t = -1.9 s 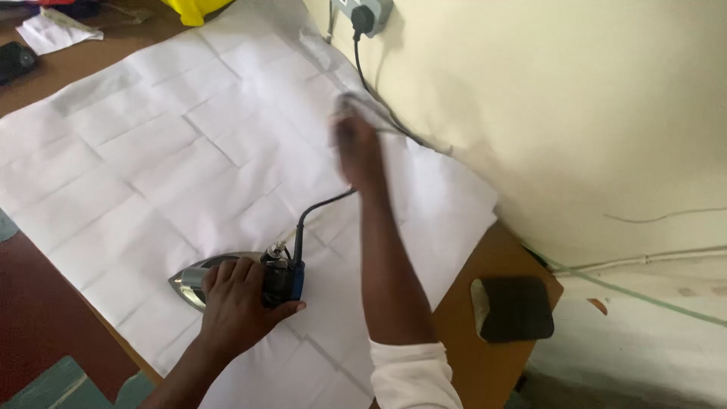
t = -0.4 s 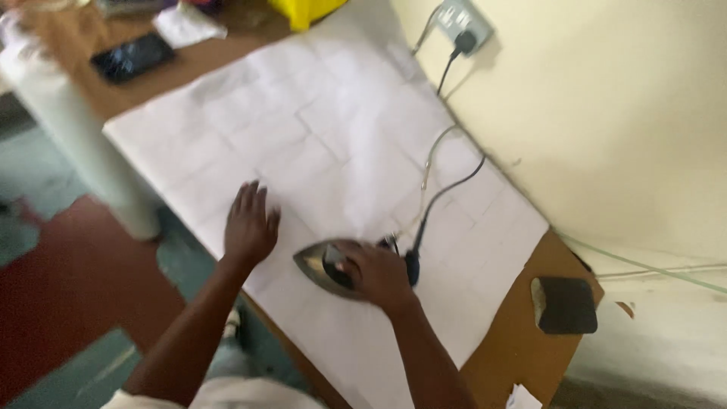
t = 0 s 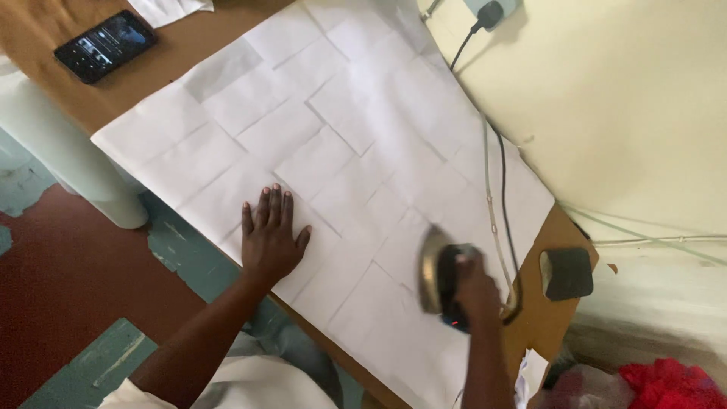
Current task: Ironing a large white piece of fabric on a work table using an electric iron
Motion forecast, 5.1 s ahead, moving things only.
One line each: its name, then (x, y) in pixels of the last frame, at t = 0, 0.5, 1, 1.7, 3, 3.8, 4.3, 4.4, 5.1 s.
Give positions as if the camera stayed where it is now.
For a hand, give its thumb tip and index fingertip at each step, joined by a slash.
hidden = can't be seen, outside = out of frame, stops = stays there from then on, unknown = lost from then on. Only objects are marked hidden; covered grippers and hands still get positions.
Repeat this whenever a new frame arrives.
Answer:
black and steel electric iron: (450, 279) (491, 270) (481, 313) (444, 328) (373, 333) (272, 244) (223, 237) (198, 210) (261, 277)
left hand: (309, 228)/(288, 195) (311, 223)/(290, 186) (318, 219)/(296, 185) (393, 291)/(399, 257) (249, 240)/(197, 229) (181, 181)/(166, 185) (135, 152)/(132, 158) (128, 141)/(125, 149) (121, 135)/(123, 136)
right hand: (463, 260)/(473, 254) (531, 239)/(519, 246) (497, 303)/(505, 282) (454, 317)/(469, 293) (375, 329)/(377, 308) (266, 234)/(270, 214) (229, 237)/(226, 209) (195, 196)/(205, 173) (260, 270)/(265, 244)

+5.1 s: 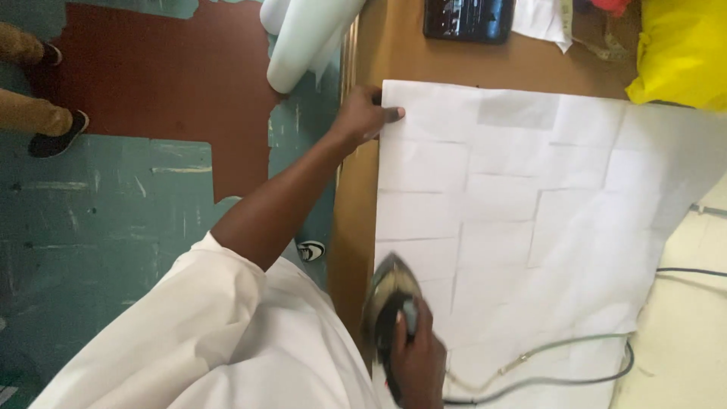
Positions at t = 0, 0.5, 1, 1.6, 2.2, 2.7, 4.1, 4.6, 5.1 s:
black and steel electric iron: (395, 323) (420, 130) (385, 215) (398, 163) (411, 259) (505, 147) (414, 162) (437, 121) (436, 89)
left hand: (404, 110)/(399, 105) (382, 81)/(383, 97) (369, 78)/(379, 96) (369, 68)/(383, 101) (429, 122)/(448, 82) (435, 124)/(449, 84) (397, 86)/(423, 52) (397, 80)/(418, 55) (405, 55)/(412, 52)
right hand: (401, 319)/(418, 298) (445, 81)/(456, 66) (395, 191)/(414, 173) (406, 137)/(421, 118) (440, 238)/(456, 233) (560, 106)/(569, 110) (439, 147)/(459, 144) (464, 102)/(482, 103) (455, 71)/(477, 52)

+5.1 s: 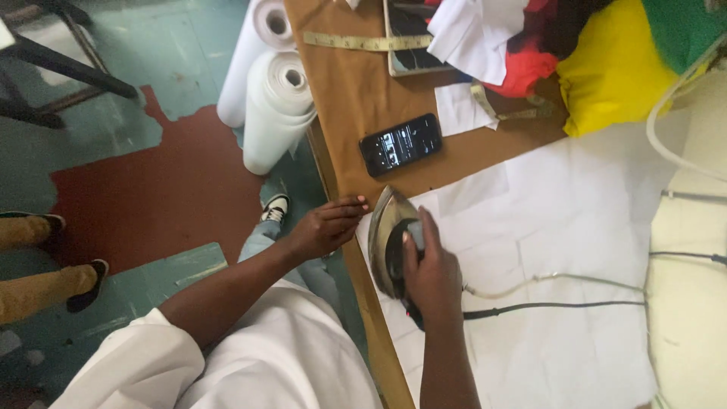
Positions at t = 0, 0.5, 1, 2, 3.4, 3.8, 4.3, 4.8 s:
black and steel electric iron: (398, 252) (408, 341) (492, 279) (485, 296) (594, 208) (513, 259) (508, 224) (569, 191)
left hand: (363, 224)/(368, 220) (364, 227)/(366, 226) (429, 250)/(445, 214) (424, 240)/(428, 226) (424, 235)/(442, 207) (426, 230)/(440, 202) stops
right hand: (407, 235)/(420, 206) (426, 336)/(444, 320) (543, 265)/(542, 271) (537, 287)/(540, 289) (647, 189)/(649, 194) (541, 251)/(560, 252) (551, 207)/(555, 213) (614, 173)/(620, 173)

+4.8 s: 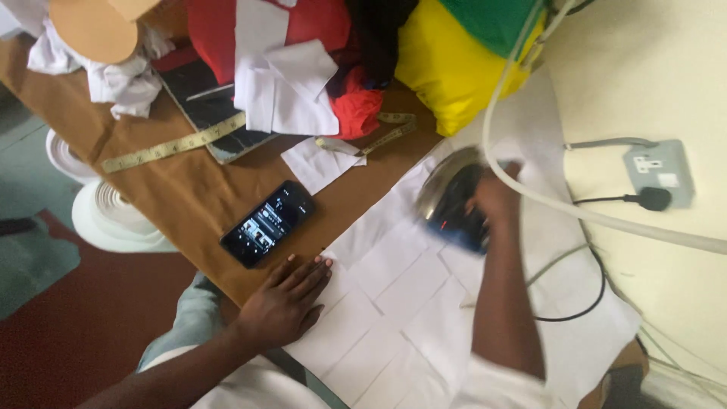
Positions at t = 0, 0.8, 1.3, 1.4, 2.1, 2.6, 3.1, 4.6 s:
black and steel electric iron: (459, 200) (458, 249) (473, 248) (440, 289) (456, 214) (439, 256) (413, 268) (433, 292)
left hand: (322, 307)/(331, 274) (362, 273)/(373, 240) (380, 261)/(384, 240) (415, 238)/(422, 218) (406, 212)/(417, 187) (395, 221)/(404, 194) (371, 222)/(384, 198) (373, 229)/(381, 198)
right hand: (490, 171)/(497, 167) (501, 228)/(510, 231) (494, 221)/(510, 216) (475, 262)/(482, 262) (488, 183)/(493, 184) (467, 224)/(476, 219) (436, 231)/(444, 227) (451, 269)/(461, 261)

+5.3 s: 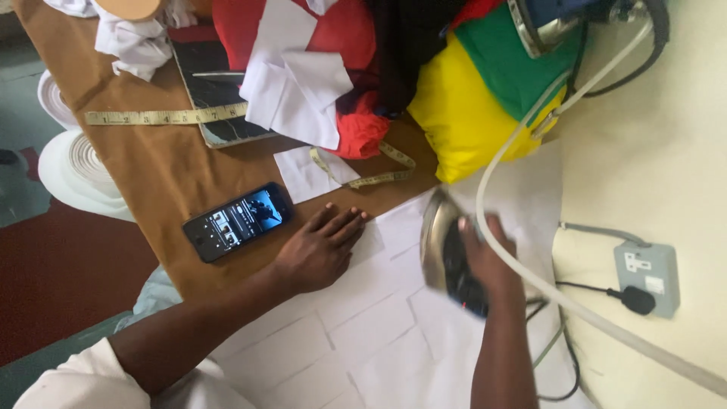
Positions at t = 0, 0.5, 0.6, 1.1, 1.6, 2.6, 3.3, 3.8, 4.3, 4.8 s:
black and steel electric iron: (454, 252) (469, 265) (481, 242) (488, 245) (455, 271) (416, 402) outside outside outside outside
left hand: (350, 256)/(362, 228) (419, 259)/(432, 229) (419, 257)/(432, 225) (420, 258)/(427, 218) (423, 253)/(428, 211) (417, 257)/(431, 218) outside/(375, 390) outside/(362, 399) outside outside
right hand: (462, 223)/(476, 225) (494, 229)/(505, 238) (514, 206)/(525, 213) (522, 205)/(531, 212) (483, 237)/(485, 254) (458, 381)/(461, 382) (469, 393)/(474, 391) outside outside outside

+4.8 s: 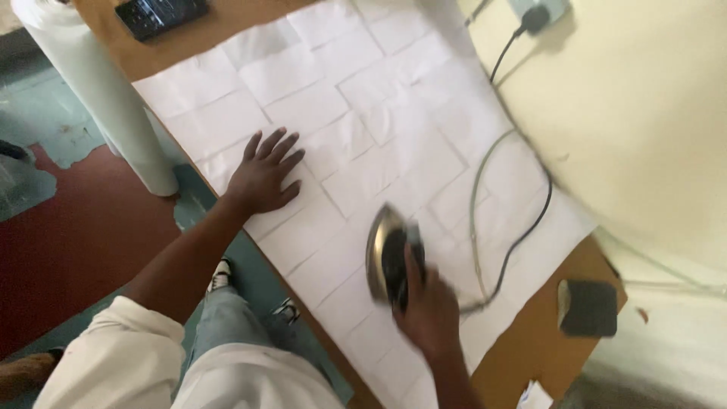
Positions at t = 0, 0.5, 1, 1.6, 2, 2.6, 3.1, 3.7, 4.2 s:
black and steel electric iron: (395, 259) (423, 290) (456, 181) (454, 275) (500, 255) (506, 311) (511, 307) (495, 322) (468, 354)
left hand: (299, 182)/(302, 152) (318, 182)/(304, 150) (320, 173)/(306, 141) (320, 163)/(307, 129) (326, 172)/(312, 136) (354, 229)/(360, 201) (433, 387)/(451, 363) (418, 345)/(426, 305) (406, 365)/(415, 329)
right hand: (396, 302)/(408, 246) (435, 303)/(453, 272) (474, 157)/(491, 144) (474, 258)/(496, 253) (520, 236)/(541, 224) (528, 287)/(533, 291) (536, 290)/(561, 273) (522, 303)/(536, 288) (490, 332)/(509, 315)

